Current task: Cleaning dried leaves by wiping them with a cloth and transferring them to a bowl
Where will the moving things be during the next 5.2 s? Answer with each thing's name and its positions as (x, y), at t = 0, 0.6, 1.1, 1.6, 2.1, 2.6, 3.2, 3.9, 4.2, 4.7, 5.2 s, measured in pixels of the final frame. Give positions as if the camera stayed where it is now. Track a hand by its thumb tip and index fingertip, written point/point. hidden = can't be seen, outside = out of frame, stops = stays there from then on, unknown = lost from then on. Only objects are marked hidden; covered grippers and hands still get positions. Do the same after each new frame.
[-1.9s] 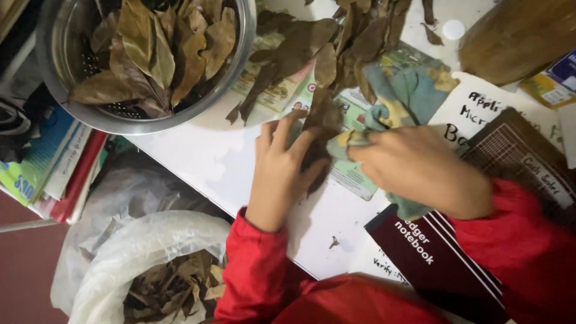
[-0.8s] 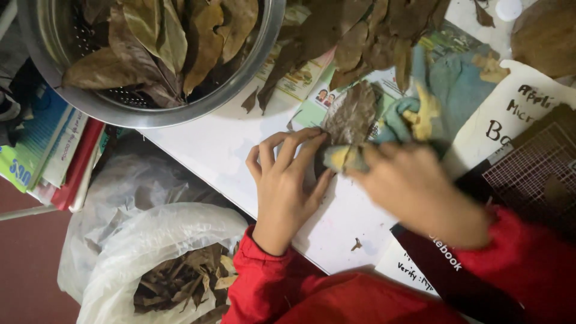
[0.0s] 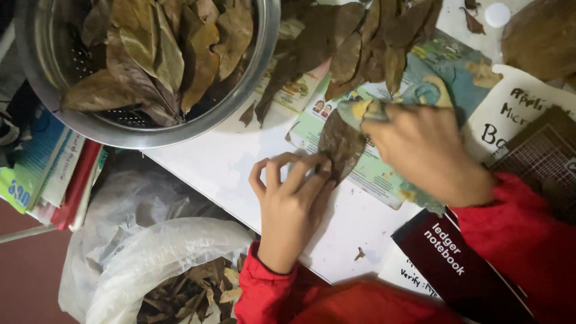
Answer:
teal and yellow cloth: (414, 103) (406, 115) (409, 106) (410, 112) (426, 122) (418, 127) (391, 136) (405, 111) (412, 122) (405, 124) (400, 130)
large brown dried leaf: (341, 144) (347, 134) (347, 143) (349, 144) (342, 151) (332, 161) (341, 154) (337, 160) (339, 157) (355, 187) (345, 157)
left hand: (331, 175)/(326, 169) (330, 172)/(327, 174) (333, 177)/(328, 176) (334, 179)/(329, 180) (336, 174)/(332, 157) (343, 186)/(336, 153) (341, 203)/(332, 188) (333, 194)/(329, 180) (321, 191)/(325, 175) (336, 190)/(336, 180) (336, 190)/(331, 187)
right hand: (380, 135)/(378, 137) (370, 162)/(363, 160) (368, 152)/(349, 146) (387, 169)/(377, 169) (418, 119)/(437, 150) (387, 175)/(379, 174) (366, 183)/(361, 183) (380, 134)/(374, 130) (412, 100)/(409, 105) (388, 161)/(383, 171) (400, 170)/(381, 180)

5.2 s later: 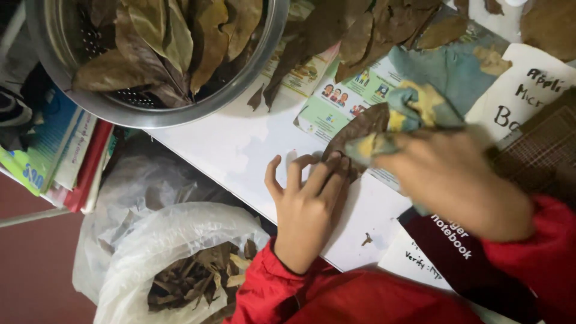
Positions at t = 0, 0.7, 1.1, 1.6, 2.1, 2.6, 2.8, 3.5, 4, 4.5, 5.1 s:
teal and yellow cloth: (412, 112) (409, 116) (411, 101) (415, 91) (410, 106) (404, 104) (413, 105) (422, 100) (406, 94) (404, 87) (415, 89)
large brown dried leaf: (356, 140) (351, 134) (347, 136) (347, 140) (344, 140) (347, 136) (348, 140) (330, 131) (333, 128) (339, 132) (343, 132)
left hand: (345, 172)/(340, 170) (346, 171)/(337, 173) (346, 171)/(340, 167) (346, 173)/(339, 172) (348, 172)/(343, 168) (347, 173)/(343, 169) (360, 183)/(346, 161) (338, 179)/(320, 136) (349, 185)/(329, 155) (344, 181)/(336, 158) (331, 179)/(334, 160)
right hand: (411, 154)/(390, 164) (396, 173)/(385, 173) (398, 143)/(390, 140) (397, 117)/(382, 121) (390, 151)/(380, 135) (379, 145)/(369, 146) (404, 101)/(398, 125) (423, 74)/(434, 96) (380, 116)/(366, 120) (383, 107)/(371, 107) (381, 103)/(380, 106)

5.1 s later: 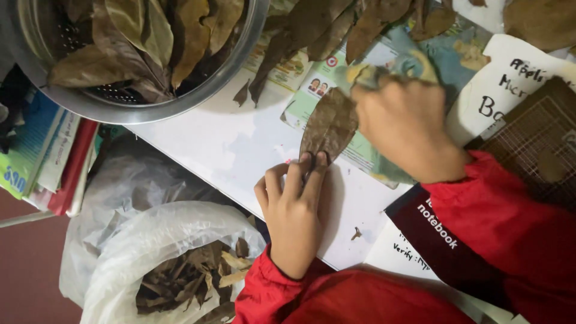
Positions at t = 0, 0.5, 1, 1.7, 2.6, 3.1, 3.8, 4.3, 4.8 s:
teal and yellow cloth: (398, 83) (394, 88) (404, 97) (416, 103) (412, 98) (406, 96) (407, 95) (403, 97) (394, 90)
large brown dried leaf: (328, 127) (330, 132) (251, 93) (126, 24) stops
smaller oval brown dried leaf: hidden hidden hidden (333, 7) (344, 74) (344, 74) (344, 74) (334, 83) (346, 109)
left hand: (318, 175)/(320, 155) (314, 177)/(317, 163) (225, 168)/(224, 173) (326, 32)/outside (454, 249)/(391, 113) unknown
right hand: (366, 98)/(364, 101) (383, 108)/(382, 126) (398, 100)/(423, 117) (395, 102)/(416, 116) (395, 102)/(404, 112) (389, 98)/(397, 116) (394, 97)/(405, 111) (389, 98)/(402, 121) (373, 126)/(380, 148)

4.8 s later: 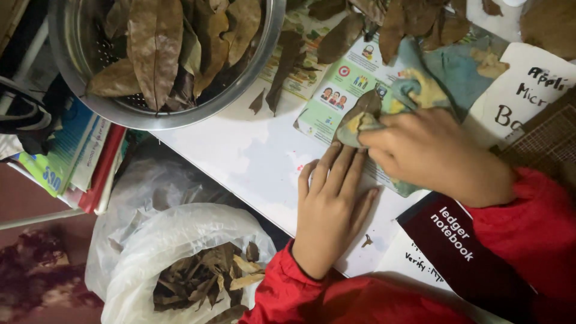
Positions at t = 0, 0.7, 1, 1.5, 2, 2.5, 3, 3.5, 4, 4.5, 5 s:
teal and yellow cloth: (407, 101) (414, 103) (419, 99) (411, 97) (419, 100) (414, 98) (423, 92) (427, 94) (420, 107) (414, 101) (427, 98)
smaller oval brown dried leaf: (357, 120) (358, 119) (359, 119) (359, 129) (361, 121) (360, 128) (363, 129) (362, 130) (364, 123) (361, 132) (362, 133)
left hand: (378, 187)/(362, 151) (372, 184)/(362, 152) (369, 184)/(362, 155) (369, 182)/(364, 152) (368, 181)/(364, 152) (368, 180)/(365, 150) (367, 180)/(367, 151) (367, 179)/(369, 151) (364, 176)/(367, 150) (365, 175)/(368, 150) (359, 172)/(358, 149)
right hand: (385, 136)/(393, 158) (386, 140)/(375, 145) (378, 141)/(383, 147) (410, 123)/(399, 137) (409, 136)/(381, 140) (408, 135)/(389, 132) (415, 130)/(402, 131) (403, 133)/(396, 122) (393, 150)/(386, 154) (403, 130)/(397, 129) (417, 127)/(419, 140)

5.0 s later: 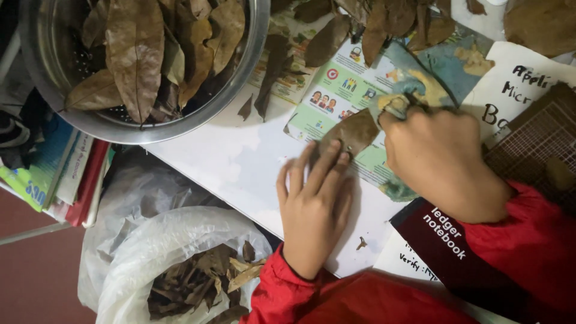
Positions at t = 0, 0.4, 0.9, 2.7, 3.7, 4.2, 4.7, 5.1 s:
teal and yellow cloth: (412, 101) (409, 128) (395, 123) (391, 105) (395, 100) (392, 100) (398, 99) (395, 96)
smaller oval brown dried leaf: (349, 137) (329, 123) (337, 147) (337, 153) (337, 153) (337, 153) (337, 153) (335, 141)
left hand: (348, 177)/(346, 155) (349, 151)/(318, 120) (352, 178)/(319, 137) (288, 264)/(278, 253) unknown
right hand: (403, 130)/(405, 142) (402, 199)/(389, 188) (378, 154)/(377, 171) (355, 125)/(344, 123) (357, 130)/(344, 123) (358, 130)/(350, 126) (353, 128)/(351, 129) (361, 124)/(362, 128)

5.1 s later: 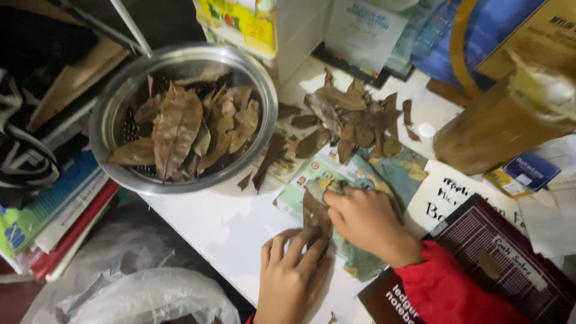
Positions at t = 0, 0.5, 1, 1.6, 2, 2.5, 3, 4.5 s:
teal and yellow cloth: (362, 189) (360, 198) (361, 196) (356, 198) (360, 196) (361, 199) (360, 203) (375, 205)
smaller oval brown dried leaf: (316, 218) (315, 214) (316, 212) (317, 214) (318, 216) (322, 209) (323, 204) (326, 232)
left hand: (329, 256)/(325, 239) (326, 255)/(320, 242) (324, 255)/(321, 242) (320, 255)/(322, 243) (309, 257)/(310, 247) (302, 253)/(302, 240) (301, 254)/(301, 241) (310, 261)/(309, 247)
right hand: (337, 207)/(338, 210) (335, 214)/(340, 227) (343, 219)/(343, 230) (345, 216)/(338, 220) (349, 212)/(338, 211) (346, 231)/(338, 227) (339, 245)/(329, 244) (373, 202)/(361, 194)

